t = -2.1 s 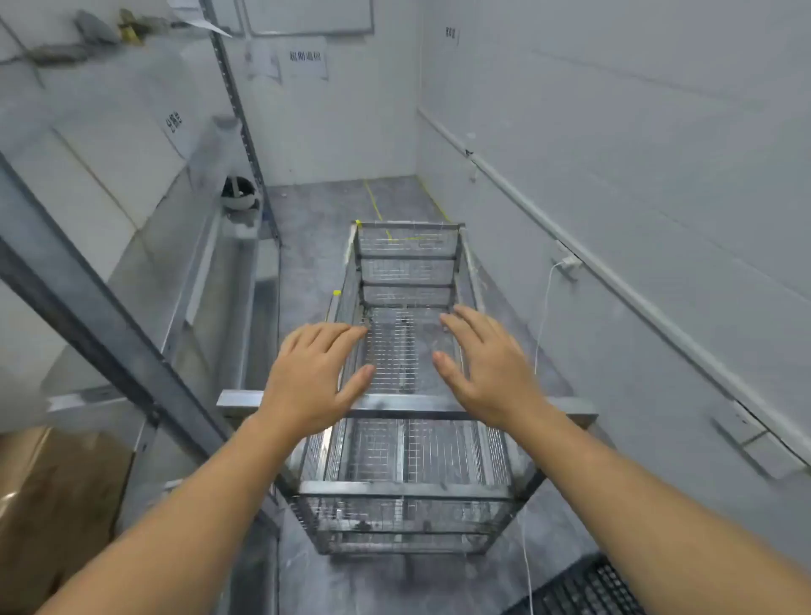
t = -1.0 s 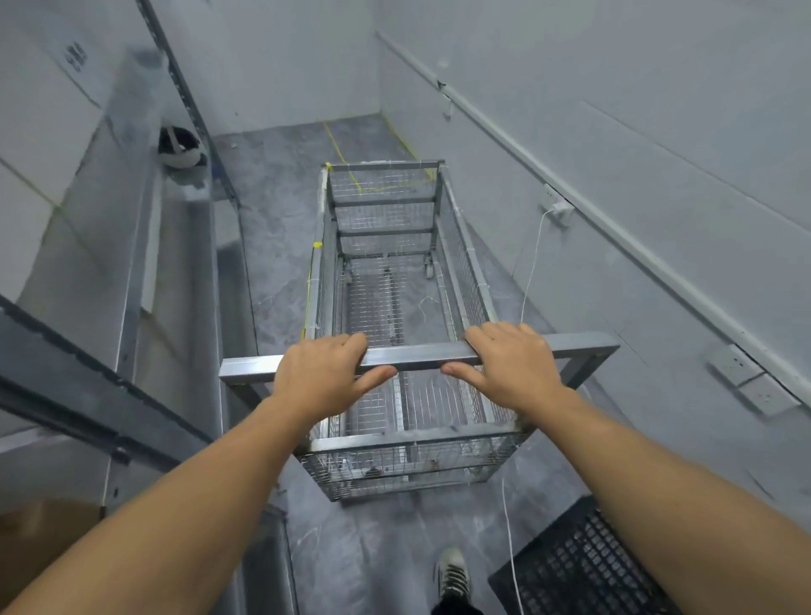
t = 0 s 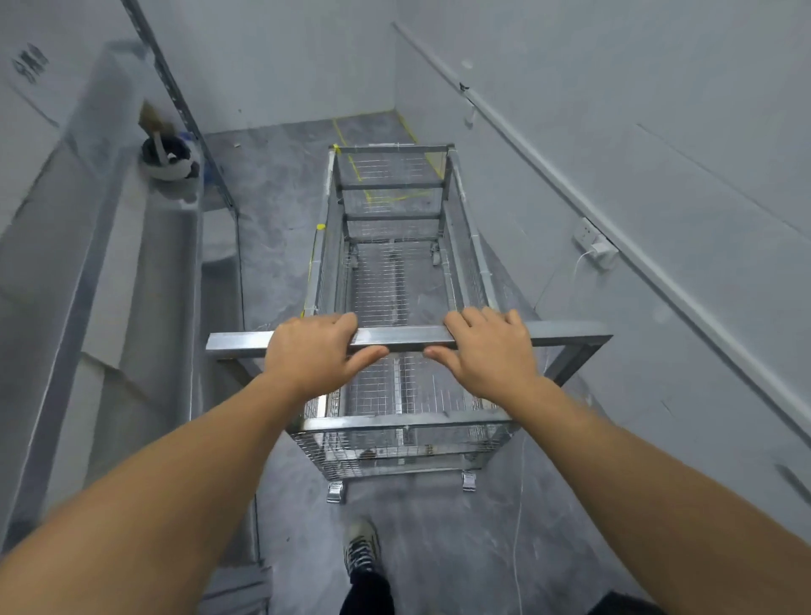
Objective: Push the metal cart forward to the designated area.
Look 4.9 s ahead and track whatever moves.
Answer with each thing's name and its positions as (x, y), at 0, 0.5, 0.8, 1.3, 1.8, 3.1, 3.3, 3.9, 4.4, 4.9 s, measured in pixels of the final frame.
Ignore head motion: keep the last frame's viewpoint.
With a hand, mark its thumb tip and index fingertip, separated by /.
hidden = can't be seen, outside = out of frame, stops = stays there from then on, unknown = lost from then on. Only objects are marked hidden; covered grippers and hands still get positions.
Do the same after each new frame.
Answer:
metal wire cage cart: (397, 308) (365, 212) (363, 168) (382, 107) (393, 68) (400, 15) (399, 9) outside outside outside
left hand: (386, 346)/(342, 340) (371, 236)/(337, 236) (364, 188)/(335, 190) (376, 123)/(351, 126) (390, 79)/(369, 85) (395, 25)/(378, 29) (395, 20)/(378, 24) (388, 6)/(373, 13) outside/(368, 6) outside/(365, 0)
right hand: (427, 346)/(457, 331) (404, 240)/(430, 236) (393, 195)/(420, 195) (399, 129)/(419, 134) (410, 84)/(425, 90) (410, 27)/(420, 32) (409, 24)/(419, 27) (402, 9)/(411, 15) (396, 3)/(405, 7) (392, 1)/(402, 1)

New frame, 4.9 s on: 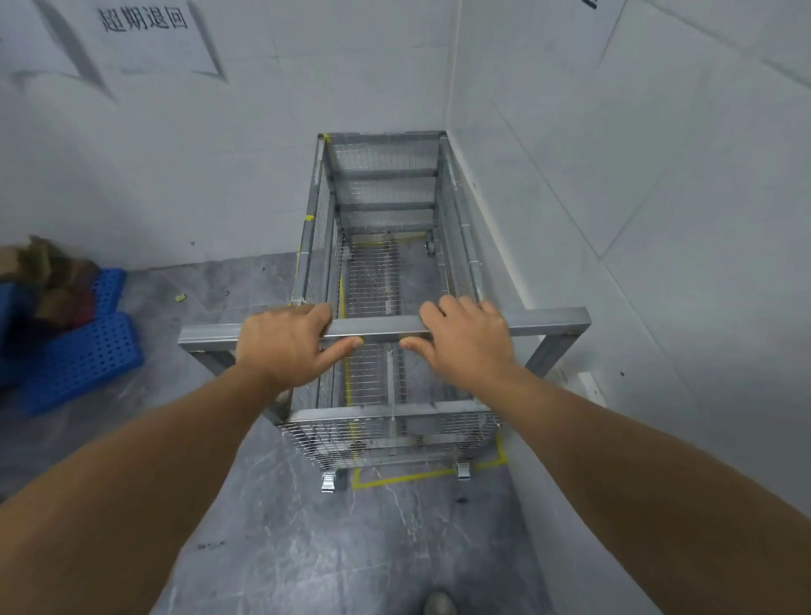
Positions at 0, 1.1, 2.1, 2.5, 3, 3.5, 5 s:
metal wire cage cart: (390, 294) (376, 296) (382, 293) (386, 294) (343, 310) (283, 314) (288, 302)
left hand: (358, 337)/(316, 331) (364, 333)/(321, 329) (364, 333)/(321, 331) (360, 336)/(319, 330) (287, 336)/(280, 314) (239, 350)/(245, 326) (258, 341)/(234, 336)
right hand: (405, 336)/(438, 323) (409, 332)/(442, 321) (408, 332)/(441, 321) (408, 332)/(441, 321) (368, 343)/(402, 321) (287, 337)/(319, 316) (287, 334)/(324, 325)

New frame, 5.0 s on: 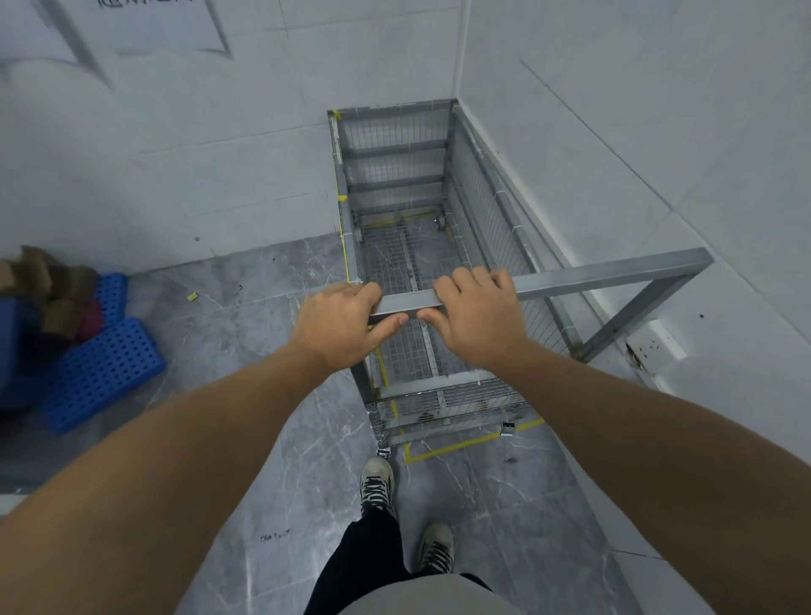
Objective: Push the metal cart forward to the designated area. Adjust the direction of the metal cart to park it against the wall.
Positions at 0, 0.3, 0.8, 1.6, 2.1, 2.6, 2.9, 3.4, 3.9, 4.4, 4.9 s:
metal wire cage cart: (421, 273) (420, 276) (422, 273) (347, 250) (336, 239) (318, 208) (329, 201) (356, 199) (395, 204) (392, 218) (379, 212)
left hand: (403, 313)/(368, 312) (404, 313)/(367, 312) (404, 314)/(368, 312) (378, 316)/(390, 296) (360, 328)/(392, 295) (330, 325)/(394, 287) (333, 326)/(404, 288) (364, 327)/(434, 287) (433, 332)/(497, 288) (431, 332)/(493, 288) (435, 322)/(486, 276)
right hand: (422, 304)/(451, 293) (423, 305)/(452, 294) (422, 305)/(449, 293) (423, 308)/(450, 285) (433, 300)/(478, 287) (436, 284)/(490, 290) (445, 277)/(485, 286) (486, 278)/(536, 292) (548, 269)/(597, 285) (548, 277)/(596, 289) (540, 277)/(585, 290)

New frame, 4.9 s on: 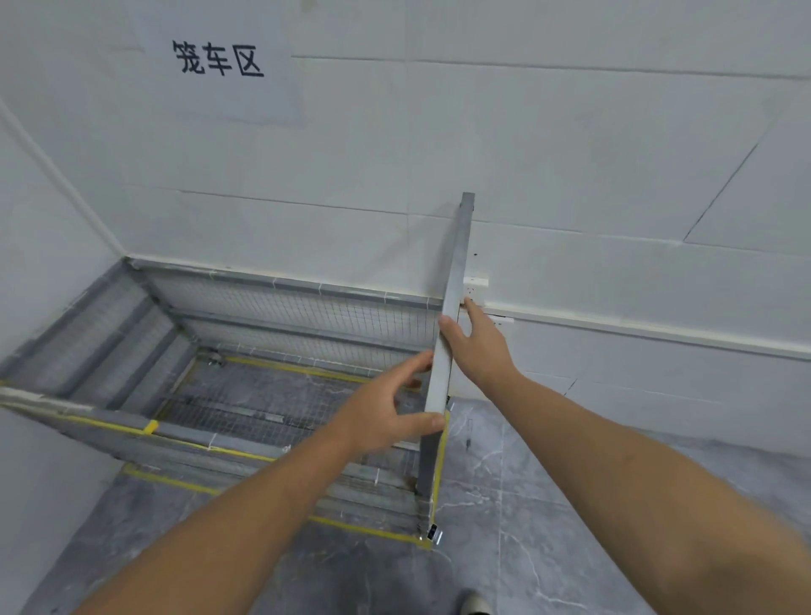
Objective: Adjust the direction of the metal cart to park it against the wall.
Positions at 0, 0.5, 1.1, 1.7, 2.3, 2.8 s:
metal wire cage cart: (279, 399) (344, 373) (393, 334) (430, 295) (411, 278) (417, 280)
left hand: (446, 415)/(440, 347) (467, 320)/(433, 292) (468, 322)/(427, 309) (461, 304)/(427, 323) (432, 301)/(410, 320) (438, 298)/(409, 323)
right hand: (444, 314)/(463, 297) (453, 288)/(446, 271) (458, 282)/(433, 267) (458, 272)/(439, 263) (437, 268)/(423, 258) (440, 266)/(425, 261)

